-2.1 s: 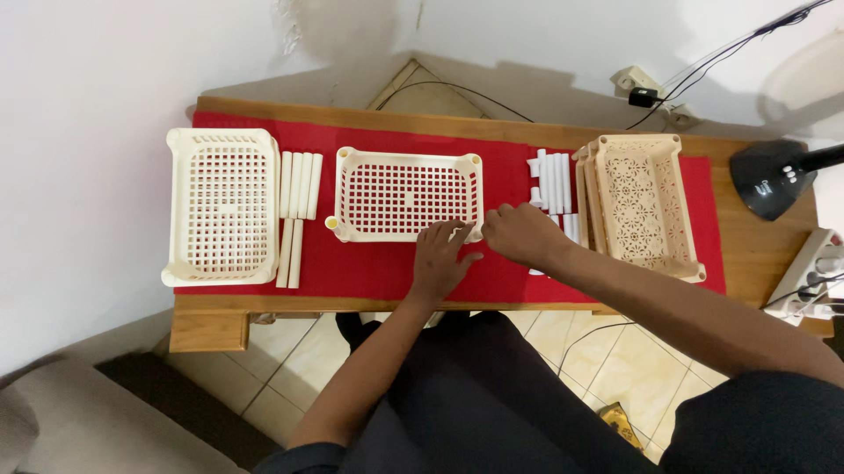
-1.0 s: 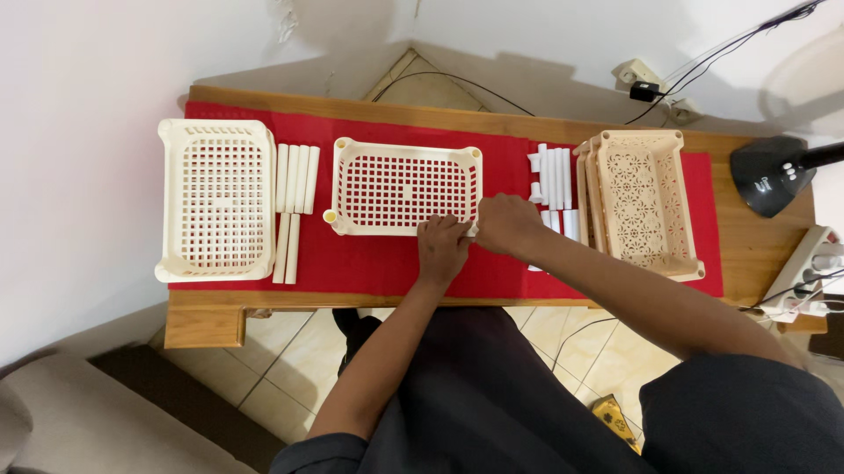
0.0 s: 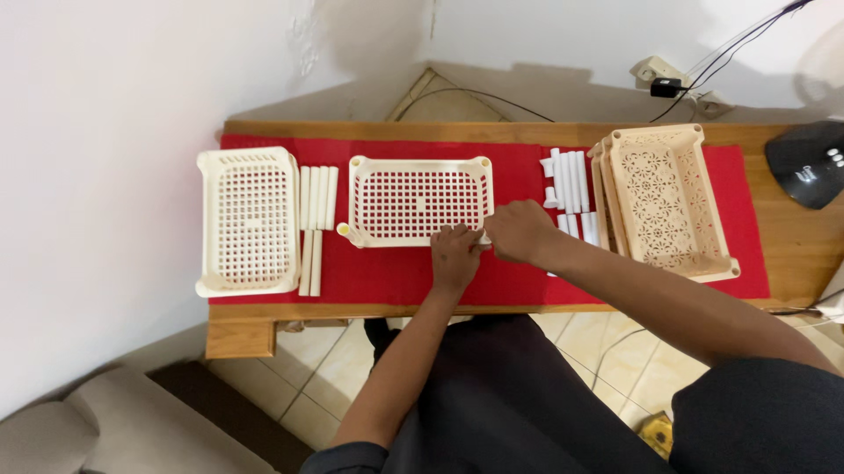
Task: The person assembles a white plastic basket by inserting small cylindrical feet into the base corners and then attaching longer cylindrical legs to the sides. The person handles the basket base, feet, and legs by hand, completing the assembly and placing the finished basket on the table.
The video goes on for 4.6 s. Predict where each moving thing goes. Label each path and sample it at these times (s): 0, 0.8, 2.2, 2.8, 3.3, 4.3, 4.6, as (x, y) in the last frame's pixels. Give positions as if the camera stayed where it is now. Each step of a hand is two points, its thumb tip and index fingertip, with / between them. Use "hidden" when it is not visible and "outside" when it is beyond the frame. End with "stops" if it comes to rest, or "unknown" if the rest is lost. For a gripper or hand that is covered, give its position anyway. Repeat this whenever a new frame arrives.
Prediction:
cream lattice basket base with legs: (421, 204) (426, 206) (426, 206) (430, 204) (444, 221) (471, 248) (475, 249)
cream cylindrical leg: (487, 238) (509, 234) (509, 234) (509, 234) (527, 248) hidden hidden
cream cylindrical leg: (316, 262) (316, 262) (331, 234) (561, 158) (534, 205) (432, 188) (421, 199)
left hand: (487, 244)/(481, 232) (380, 276)/(375, 268) (348, 274)/(337, 264) (342, 222)/(347, 207) (373, 246)/(378, 236) (411, 228)/(404, 209) (411, 227)/(407, 208)
right hand: (499, 239)/(503, 236) (394, 295)/(407, 288) (343, 264)/(345, 262) (552, 188)/(539, 193) (526, 233)/(517, 232) (444, 196)/(450, 186) (436, 203)/(430, 191)

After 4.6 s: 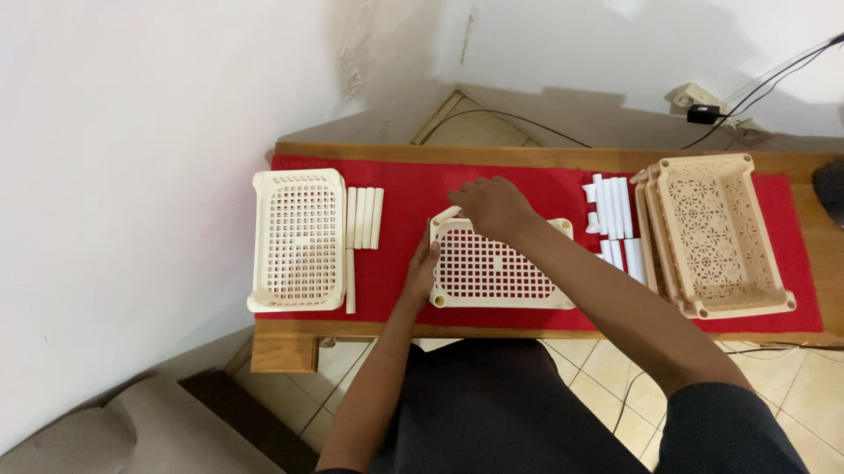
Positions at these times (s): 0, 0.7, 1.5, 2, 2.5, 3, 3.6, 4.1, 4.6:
cream cylindrical leg: (450, 213) (435, 215) hidden hidden hidden (427, 226) (429, 229) (437, 205) (437, 205)
left hand: (437, 240)/(432, 221) (439, 239)/(435, 223) (441, 238)/(441, 224) (442, 239)/(435, 218) (442, 239)/(433, 217) (441, 238)/(435, 219) (440, 237)/(439, 222) (403, 260)/(400, 248) (354, 314)/(341, 313)
right hand: (465, 217)/(458, 205) (447, 215)/(441, 210) (444, 218)/(434, 214) (449, 211)/(462, 210) (445, 215)/(457, 212) (435, 218)/(438, 208) (430, 218)/(438, 204) (440, 204)/(456, 193) (430, 340)/(431, 341)

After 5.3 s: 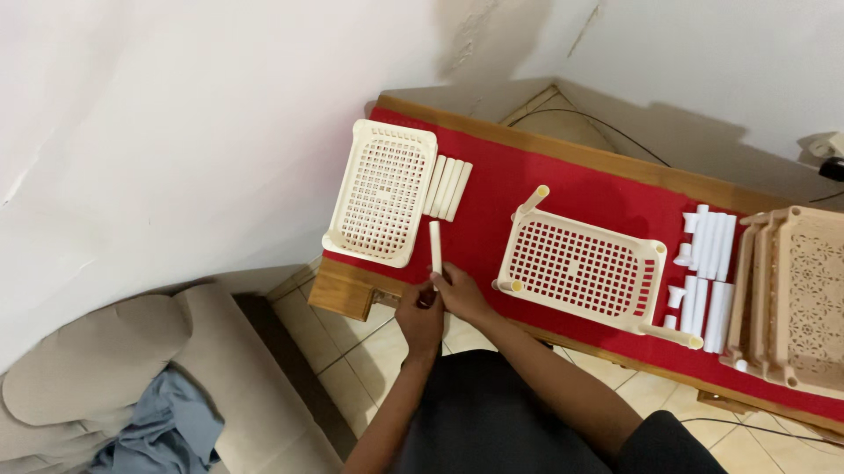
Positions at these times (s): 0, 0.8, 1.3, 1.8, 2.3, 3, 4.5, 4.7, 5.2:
cream lattice basket base with legs: (574, 269) (574, 269) (560, 260) (560, 236) (565, 229) (563, 223) (561, 206) stops
cream cylindrical leg: (671, 336) (671, 336) (638, 336) (516, 291) (519, 242) stops
cream cylindrical leg: (533, 201) (533, 201) (523, 174) (647, 163) (673, 158) stops
cream cylindrical leg: (435, 250) (704, 201) (646, 226) (609, 280) (626, 272) (599, 299) (571, 277) stops
left hand: (442, 288)/(433, 282) (589, 331)/(578, 319) (552, 317)/(520, 288) (513, 224)/(506, 207) (446, 228)/(452, 223) (555, 291)/(555, 291) (553, 272)/(563, 269) stops
right hand: (433, 273)/(431, 270) (693, 235)/(665, 240) (635, 259)/(651, 255) (580, 305)/(592, 298) (628, 281)/(623, 290) (608, 307)/(605, 289) (594, 293)/(590, 283) (585, 295)/(588, 280) (579, 292)/(588, 278)

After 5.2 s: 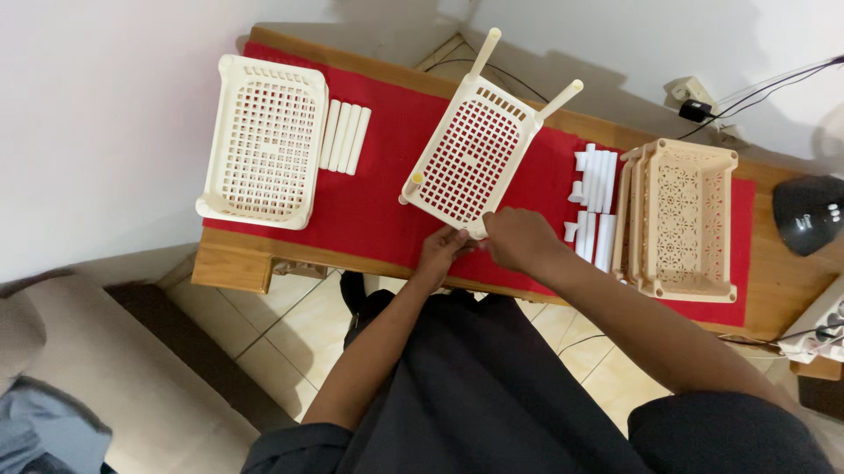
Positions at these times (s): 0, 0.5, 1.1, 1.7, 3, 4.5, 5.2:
cream lattice basket base with legs: (470, 159) (470, 159) (478, 161) (489, 168) (484, 169) (479, 193) (479, 193)
cream cylindrical leg: (413, 186) (413, 186) (413, 186) (413, 186) (442, 212) (439, 243) (439, 243)
cream cylindrical leg: (484, 228) (485, 230) (485, 229) (497, 237) (522, 234) (530, 264) (530, 264)
left hand: (466, 228)/(475, 223) (461, 230)/(469, 227) (461, 231)/(468, 226) (442, 231)/(423, 234) (441, 217)/(437, 197) (390, 269)/(392, 242) (231, 229)/(210, 217)
right hand: (489, 245)/(496, 231) (502, 243)/(495, 234) (503, 243)/(496, 233) (491, 255)/(505, 211) (488, 231)/(492, 223) (463, 316)/(479, 314) (334, 226)/(346, 211)

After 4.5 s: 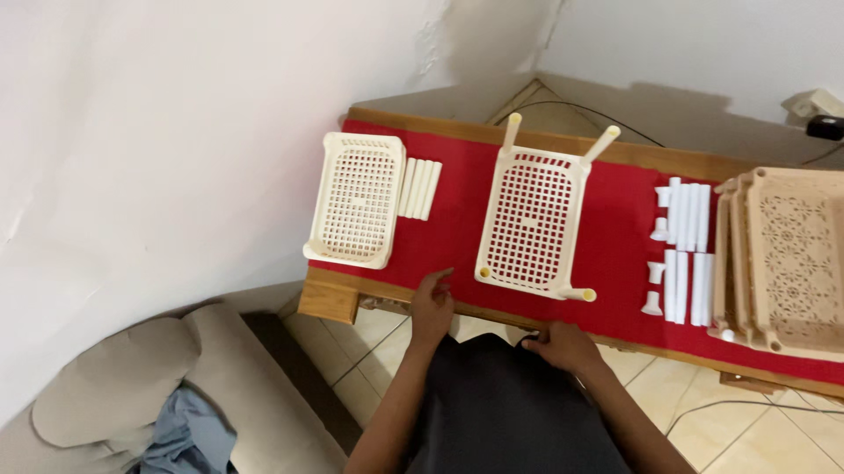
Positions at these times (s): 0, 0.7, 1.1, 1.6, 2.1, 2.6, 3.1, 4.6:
cream lattice basket with capped corners: (357, 201) (357, 201) (351, 200) (349, 199) (350, 199) (351, 194) (366, 161) (669, 188)
left hand: (448, 296)/(450, 270) (315, 258)/(300, 248) (325, 253)/(318, 244) (327, 254)/(325, 252) (326, 254)/(323, 249) (327, 259)/(323, 245) (332, 254)/(319, 239) (539, 194)/(568, 194)
right hand: (522, 346)/(541, 345) (397, 256)/(409, 242) (393, 255)/(405, 239) (377, 271)/(401, 226) (377, 271)/(398, 229) (388, 263)/(404, 225) (406, 267)/(430, 209) (651, 277)/(701, 244)

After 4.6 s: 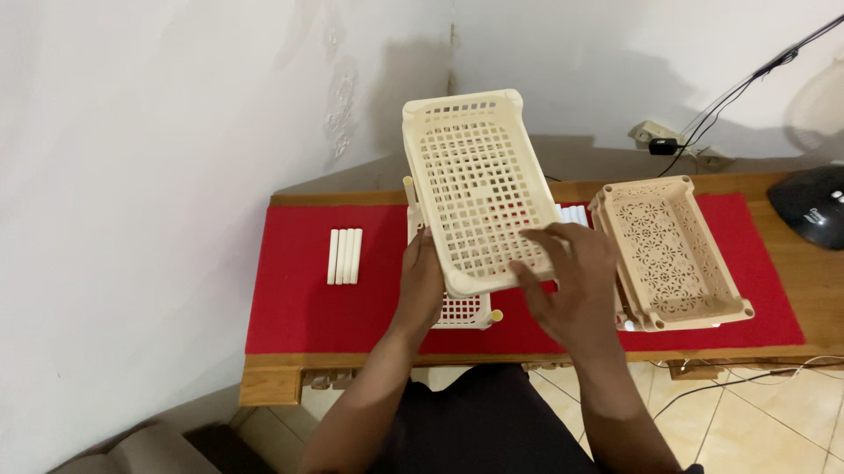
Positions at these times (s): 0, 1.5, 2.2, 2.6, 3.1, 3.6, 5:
cream lattice basket with capped corners: (481, 192) (502, 132) (491, 134) (491, 141) (470, 153) (518, 206) (540, 171)
cream lattice basket with corner sockets: hidden (492, 220) (488, 243) (486, 255) (435, 219) (470, 230) (436, 223)
left hand: (427, 228)/(455, 226) (434, 170)/(451, 173) (442, 191)/(449, 174) (429, 188)/(445, 178) (449, 220)/(438, 198) (488, 260)/(471, 227) (397, 257)/(404, 236)
right hand: (509, 265)/(531, 230) (605, 206)/(566, 187) (534, 241)/(580, 211) (539, 242)/(574, 226) (544, 143)/(549, 96) (426, 155)/(410, 94) (515, 28)/(532, 24)

